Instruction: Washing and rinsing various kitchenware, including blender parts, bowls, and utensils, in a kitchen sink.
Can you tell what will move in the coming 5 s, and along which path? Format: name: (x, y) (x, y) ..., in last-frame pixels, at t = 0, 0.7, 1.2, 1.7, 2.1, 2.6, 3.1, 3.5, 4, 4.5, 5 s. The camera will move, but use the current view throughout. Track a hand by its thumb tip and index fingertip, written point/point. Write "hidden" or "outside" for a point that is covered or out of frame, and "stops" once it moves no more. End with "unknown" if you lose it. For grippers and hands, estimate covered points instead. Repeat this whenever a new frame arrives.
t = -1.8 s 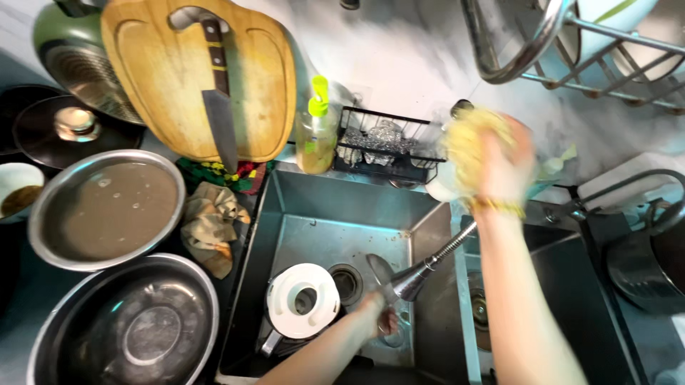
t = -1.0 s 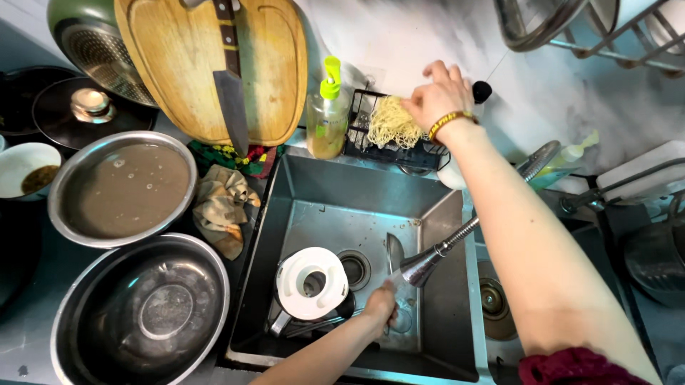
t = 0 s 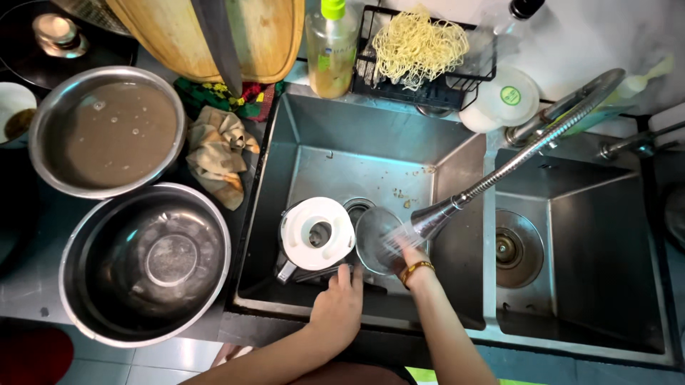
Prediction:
wire mesh strainer: (380, 240) (395, 233) (408, 229) (410, 248) (340, 159) (324, 171) (372, 207) (392, 206) (344, 136) (328, 144) (348, 156)
white blender lid: (318, 233) (318, 233) (318, 233) (318, 233) (318, 233) (400, 225) (415, 249) (405, 237) (359, 186) (343, 199) (361, 209)
clear blender lid cap: (411, 274) (411, 274) (411, 274) (411, 274) (411, 274) (411, 274) (411, 274) (411, 274) (411, 274) (383, 254) (394, 255)
left hand: (347, 305)/(358, 265) (391, 262)/(389, 257) (395, 239)/(388, 236) (409, 255)/(393, 215) (313, 176)/(302, 141) (306, 194)/(292, 155) (374, 223)/(353, 200) (398, 228)/(380, 224) (360, 173)/(327, 150) (341, 192)/(311, 163) (358, 200)/(330, 172)
right hand: (393, 233)/(394, 233) (421, 237)/(431, 229) (421, 238)/(414, 229) (487, 212)/(484, 203) (352, 234)/(366, 232) (413, 237)/(420, 239) (414, 264)/(416, 250) (427, 272)/(422, 256) (366, 247)/(368, 247) (363, 270)/(380, 243) (393, 243)/(386, 246)

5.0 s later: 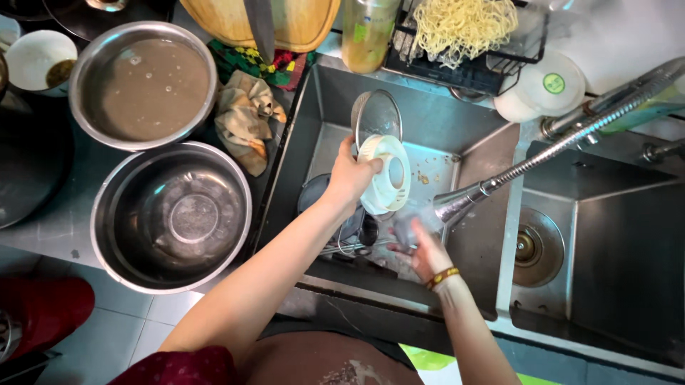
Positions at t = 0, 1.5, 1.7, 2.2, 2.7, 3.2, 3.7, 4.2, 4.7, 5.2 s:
wire mesh strainer: (377, 121) (386, 136) (390, 143) (414, 111) hidden hidden hidden (364, 169) hidden hidden
white blender lid: (385, 174) (401, 191) (406, 197) (435, 181) (456, 170) (425, 179) (433, 208) (444, 182) (399, 153) (343, 152)
clear blender lid cap: (412, 227) (416, 246) (431, 255) (456, 238) (466, 255) (427, 186) (457, 192) (463, 180) (402, 144) (349, 145)
translucent blender jar: (326, 205) (326, 205) (326, 205) (326, 205) (326, 205) (326, 205) (326, 205) (326, 205) (326, 205) (377, 218)
left hand: (383, 166)/(355, 138) (403, 172)/(369, 157) (400, 173)/(374, 161) (432, 152)/(390, 136) (461, 177)/(442, 175) (418, 188)/(411, 189) (420, 208)/(408, 178) (426, 170)/(409, 137) (374, 150)/(363, 131) (321, 154)/(309, 137)
right hand: (411, 217)/(404, 220) (396, 251)/(399, 232) (408, 246)/(410, 242) (440, 231)/(452, 213) (472, 213)/(478, 215) (472, 157)/(467, 161) (498, 195)/(491, 201) (484, 180)/(486, 194) (448, 201)/(447, 207) (389, 233)/(408, 221)

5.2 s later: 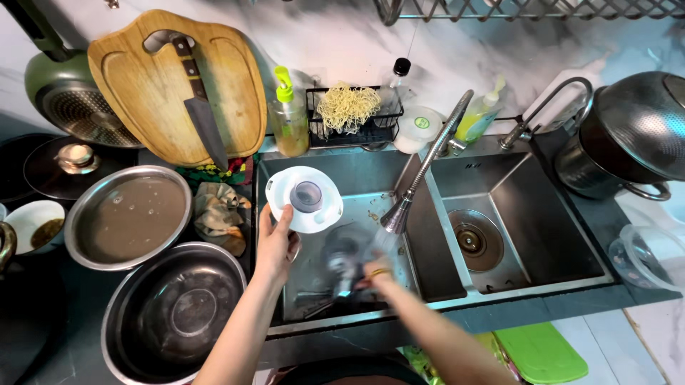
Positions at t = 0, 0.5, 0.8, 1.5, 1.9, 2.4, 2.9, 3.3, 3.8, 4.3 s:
wire mesh strainer: hidden hidden (357, 208) (506, 201) (371, 220) (361, 224) (342, 242) (361, 249) (401, 246) (381, 235)
white blender lid: (304, 199) (351, 205) (434, 205) outside outside outside hidden hidden hidden hidden
clear blender lid cap: (306, 196) (353, 202) (437, 198) outside outside outside hidden hidden hidden hidden
translucent blender jar: (349, 255) (390, 247) stops
left hand: (290, 205)/(277, 200) (334, 209)/(323, 203) (409, 244)/(382, 186) (471, 238)/(503, 206) (364, 254)/(376, 215) (364, 231)/(365, 204) (350, 259)/(322, 222) (352, 312)/(384, 268) (415, 294)/(423, 289) (369, 235)/(359, 229)
right hand: (363, 265)/(375, 251) (405, 216)/(408, 220) (463, 203)/(446, 197) outside outside outside (668, 126)/(679, 128) (386, 267)/(392, 256) (409, 273)/(408, 264) (399, 253)/(392, 251)

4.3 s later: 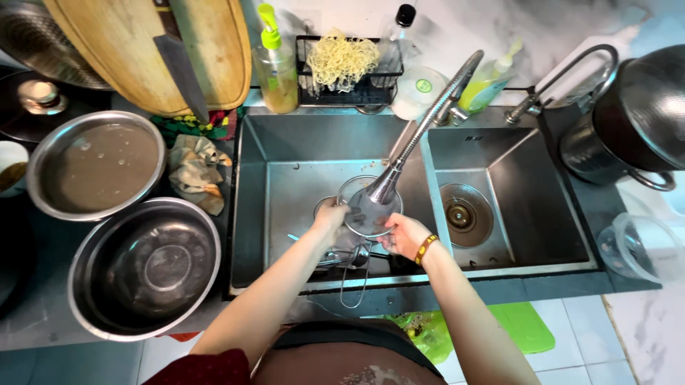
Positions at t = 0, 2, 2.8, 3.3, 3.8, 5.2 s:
translucent blender jar: (371, 217) (371, 217) (365, 216) (365, 203) stops
bunch of metal spoons and chopsticks: (332, 258) (332, 258) (326, 256) (317, 249) (320, 257) (299, 239)
left hand: (355, 206)/(347, 198) (317, 229)/(317, 229) (321, 245)/(322, 245) (312, 248)/(315, 245) (319, 266)/(319, 258) (323, 232)/(316, 244)
right hand: (385, 226)/(378, 224) (510, 126)/(493, 115) (356, 235)/(363, 249) (380, 223)/(392, 228) (402, 205)/(402, 221) (321, 254)/(306, 252)

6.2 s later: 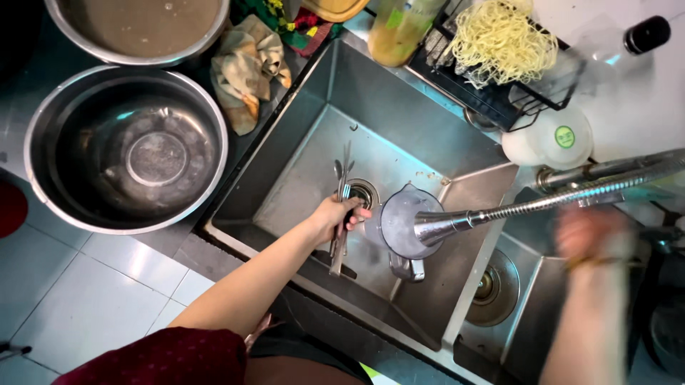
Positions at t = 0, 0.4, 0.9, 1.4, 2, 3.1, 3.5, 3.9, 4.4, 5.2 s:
translucent blender jar: (410, 225) (393, 219) (360, 251) (322, 241) (287, 239) (339, 148) (352, 189) (351, 249) (388, 237) hidden
black ladle: hidden (348, 179) (320, 185) (296, 189) hidden (316, 186) (323, 163) (338, 187) (393, 152) (510, 85)
bunch of metal spoons and chopsticks: (341, 209) (341, 198) (337, 188) (302, 185) (306, 251) (308, 202) (318, 188) (337, 177) (347, 167) (353, 152)
left hand: (359, 200)/(359, 209) (355, 187)/(362, 182) (353, 200)/(347, 203) (319, 200)/(321, 202) (318, 211)/(319, 217) (326, 191)/(325, 202) (336, 180)/(335, 190) (341, 201)/(338, 201) (367, 181)/(381, 184) (378, 166)/(390, 188)
right hand: (586, 218)/(574, 211) (403, 251)/(402, 266) (364, 251)/(392, 261) (320, 247)/(354, 249) (271, 222)/(319, 217) (296, 82)/(342, 89) (306, 129)/(350, 131) (324, 181)/(369, 193) (400, 280)/(402, 274) (579, 115)/(579, 108)

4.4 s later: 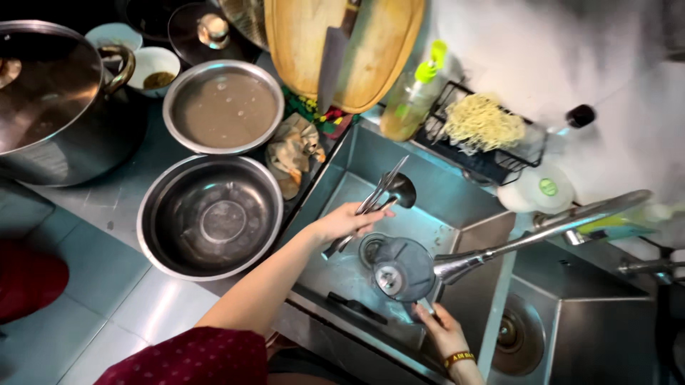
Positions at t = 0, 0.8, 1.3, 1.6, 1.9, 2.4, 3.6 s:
black ladle: (400, 191) (476, 140) hidden hidden hidden hidden hidden
bunch of metal spoons and chopsticks: (366, 206) (372, 191) (359, 63) outside outside outside outside
left hand: (383, 215)/(393, 219) (391, 199)/(401, 216) (366, 92)/(365, 89) outside outside outside outside
right hand: (417, 309)/(419, 305) (522, 155)/(521, 151) unknown

